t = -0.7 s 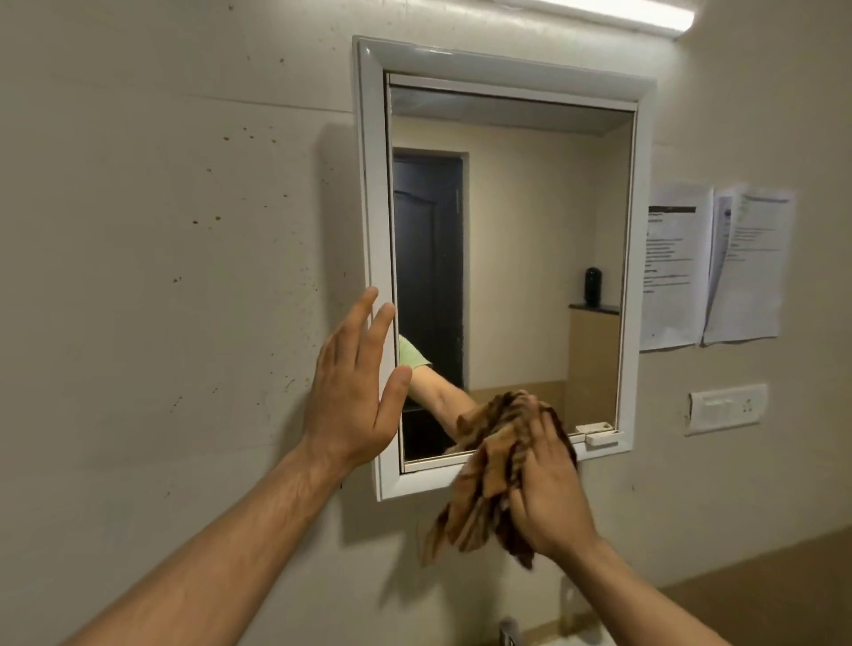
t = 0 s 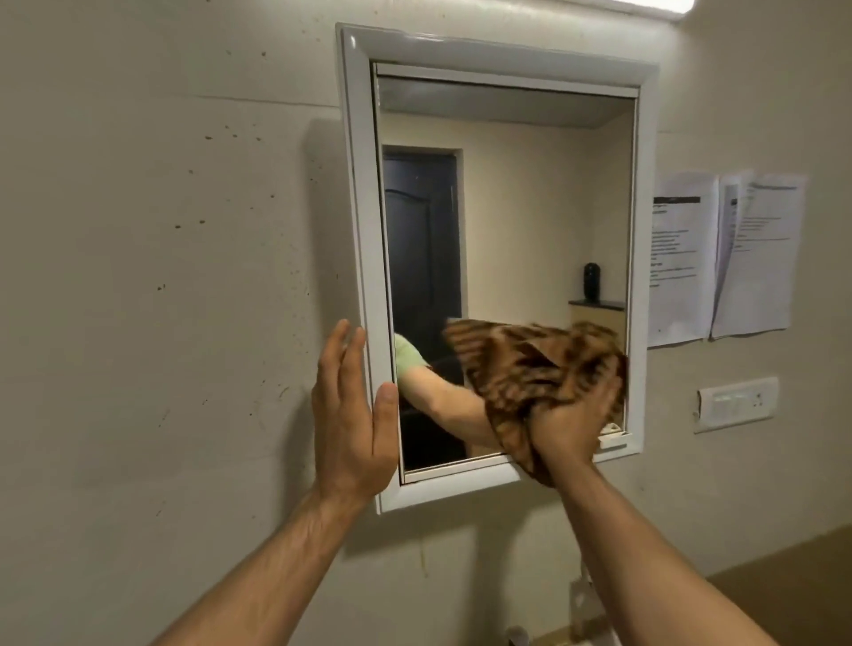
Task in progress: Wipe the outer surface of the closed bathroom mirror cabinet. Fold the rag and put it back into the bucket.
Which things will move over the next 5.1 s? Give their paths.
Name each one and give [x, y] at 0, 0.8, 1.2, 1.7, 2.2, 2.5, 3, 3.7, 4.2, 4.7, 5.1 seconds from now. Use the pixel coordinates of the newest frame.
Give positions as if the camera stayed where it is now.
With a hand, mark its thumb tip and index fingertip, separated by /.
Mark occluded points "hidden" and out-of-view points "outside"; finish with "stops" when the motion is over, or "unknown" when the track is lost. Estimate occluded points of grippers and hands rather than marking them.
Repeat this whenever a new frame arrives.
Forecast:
brown checked rag: [549, 386] [486, 599] outside outside outside outside outside outside outside outside outside

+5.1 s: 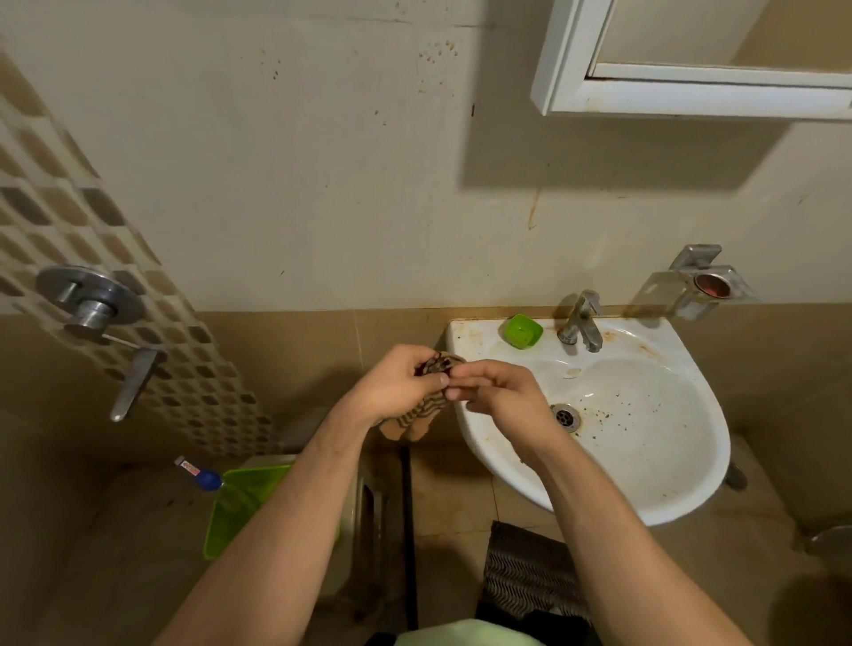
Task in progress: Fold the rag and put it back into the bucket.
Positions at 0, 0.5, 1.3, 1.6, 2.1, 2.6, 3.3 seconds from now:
brown checked rag: [426, 397] [456, 375] [408, 440] [352, 436] [341, 465] [322, 487] [296, 506]
left hand: [444, 380]/[451, 377] [408, 344]/[426, 346] [373, 439]/[378, 422] [328, 472]/[298, 414] [302, 476]/[290, 482] [288, 499]/[280, 488] [290, 523]/[293, 514]
right hand: [470, 396]/[450, 374] [495, 364]/[486, 358] [429, 425]/[423, 414] [387, 441]/[400, 385] [363, 431]/[368, 439] [352, 465]/[348, 442] [307, 471]/[296, 473]

